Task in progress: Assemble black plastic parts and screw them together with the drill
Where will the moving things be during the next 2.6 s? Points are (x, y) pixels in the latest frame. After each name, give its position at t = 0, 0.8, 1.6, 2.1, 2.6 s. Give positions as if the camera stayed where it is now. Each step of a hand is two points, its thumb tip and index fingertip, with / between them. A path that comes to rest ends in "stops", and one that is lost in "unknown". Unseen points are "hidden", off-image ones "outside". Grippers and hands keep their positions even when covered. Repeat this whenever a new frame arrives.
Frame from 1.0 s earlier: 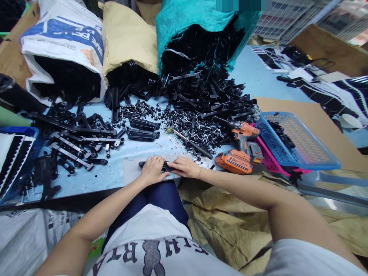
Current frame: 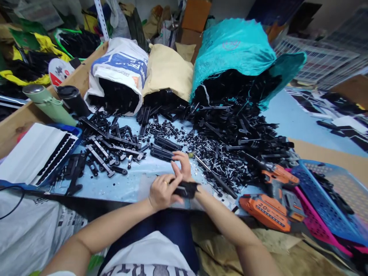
black plastic folding assembly: (183, 189) (162, 164) stops
black slotted plastic base: hidden (180, 117) (181, 190) (176, 180) (174, 186)
short black plastic link: hidden hidden (152, 171) (162, 184) (169, 183)
left hand: (183, 208)/(183, 179) (126, 121)/(122, 120) (153, 174)/(153, 169) (162, 187)/(164, 178) (168, 188)/(171, 175)
right hand: (174, 164)/(170, 158) (178, 115)/(182, 117) (172, 195)/(177, 181) (172, 184)/(170, 170) (174, 190)/(172, 173)

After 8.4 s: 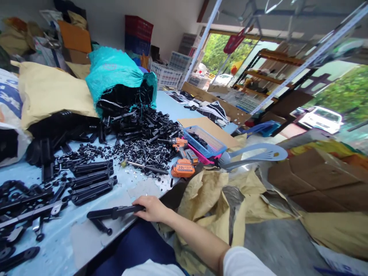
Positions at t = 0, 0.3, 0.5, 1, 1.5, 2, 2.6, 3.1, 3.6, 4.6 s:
black slotted plastic base: (106, 213) (106, 213) (105, 214) (107, 212) (97, 215) (98, 216) (96, 218) (98, 221) (110, 206) (110, 206)
long black plastic arm: (129, 209) (128, 210) (128, 211) (136, 199) (138, 195) (127, 210) (121, 213) (124, 209) (139, 198) (139, 198)
right hand: (135, 216)/(131, 207) (133, 216)/(130, 206) (135, 218)/(132, 208) (141, 209)/(140, 198) (143, 201)/(143, 196) (128, 214)/(132, 206) (124, 213)/(129, 204) (127, 208)/(130, 199) (137, 168)/(136, 167) (125, 176)/(126, 175)

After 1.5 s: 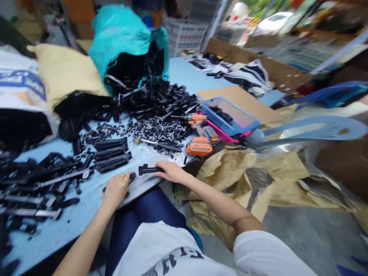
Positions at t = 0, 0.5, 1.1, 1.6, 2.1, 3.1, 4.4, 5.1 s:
black slotted plastic base: (118, 183) (119, 184) (116, 185) (118, 188) (128, 177) stops
long black plastic arm: (151, 169) (143, 181) (136, 184) (139, 180) (153, 173) (153, 173) (147, 173) (147, 171)
left hand: (129, 180)/(131, 174) (137, 183)/(133, 173) (137, 190)/(127, 174) (139, 184)/(132, 176) (136, 138)/(135, 139) (106, 183)/(106, 176) (141, 182)/(136, 172) (121, 191)/(121, 197)
right hand: (155, 175)/(155, 171) (142, 185)/(146, 179) (137, 184)/(142, 177) (140, 180)/(144, 173) (149, 145)/(148, 145) (137, 152)/(138, 152) (146, 179)/(138, 172) (111, 192)/(106, 185)

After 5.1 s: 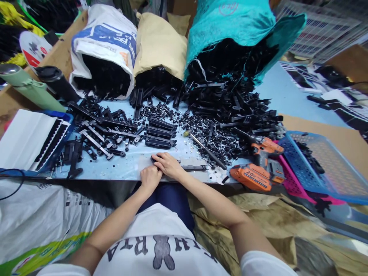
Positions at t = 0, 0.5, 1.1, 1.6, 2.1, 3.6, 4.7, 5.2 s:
black slotted plastic base: (166, 161) (175, 177) (161, 161) (157, 149) stops
long black plastic arm: (191, 167) (189, 181) hidden hidden hidden hidden hidden hidden
black slotted plastic base: hidden hidden hidden (176, 97) (177, 155) (177, 161) (162, 166) (162, 166)
short black plastic link: hidden hidden hidden hidden hidden (149, 159) (153, 171) (155, 177)
left hand: (158, 168)/(155, 172) (177, 176)/(166, 172) (169, 169)/(169, 156) (131, 118)/(125, 117) (119, 112)/(118, 113) (151, 162)/(149, 156) (149, 161)/(144, 156) (152, 166)/(147, 158)
right hand: (154, 164)/(151, 157) (189, 186)/(197, 180) (177, 122)/(178, 118) (175, 102)/(176, 105) (185, 160)/(183, 157) (176, 166)/(177, 154) (143, 136)/(142, 127) (129, 122)/(128, 123)

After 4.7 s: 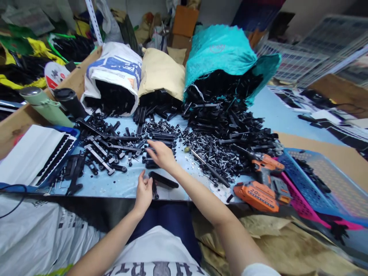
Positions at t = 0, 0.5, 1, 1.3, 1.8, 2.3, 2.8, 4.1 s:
black slotted plastic base: (164, 180) (164, 180) (169, 183) (172, 184) (175, 185) (165, 180) (161, 185) (168, 183)
long black plastic arm: hidden (131, 130) (182, 171) (189, 189) (188, 198) (180, 191) (179, 191) (193, 192)
right hand: (146, 152)/(144, 143) (132, 138)/(131, 139) (183, 176)/(187, 173) (192, 195)/(194, 190) (191, 206)/(194, 201) (184, 198)/(187, 193) (184, 195)/(186, 192) (210, 148)/(207, 146)

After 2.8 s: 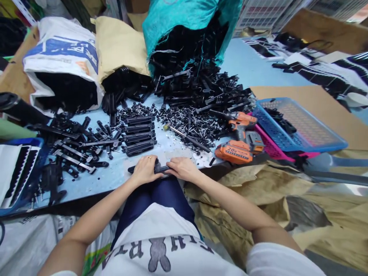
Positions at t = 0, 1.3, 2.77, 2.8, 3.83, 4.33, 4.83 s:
orange cordless drill: (240, 137) (240, 137) (240, 137) (240, 137) (241, 138) (236, 133) (227, 128)
black slotted plastic base: (144, 168) (152, 164) (155, 164) (155, 164) (141, 159) (141, 159) (140, 163)
long black plastic arm: (163, 169) (177, 165) (169, 166) (169, 166) hidden hidden hidden
left hand: (164, 174)/(158, 160) (162, 124)/(163, 123) (160, 170)/(158, 160) (159, 170)/(156, 162) (153, 129)/(144, 123) (150, 139)/(141, 130) (154, 161)/(148, 145)
right hand: (166, 171)/(170, 167) (186, 119)/(184, 119) (168, 170)/(174, 161) (169, 171)/(176, 163) (234, 125)/(238, 128) (223, 128)/(228, 127) (209, 123)/(221, 118)

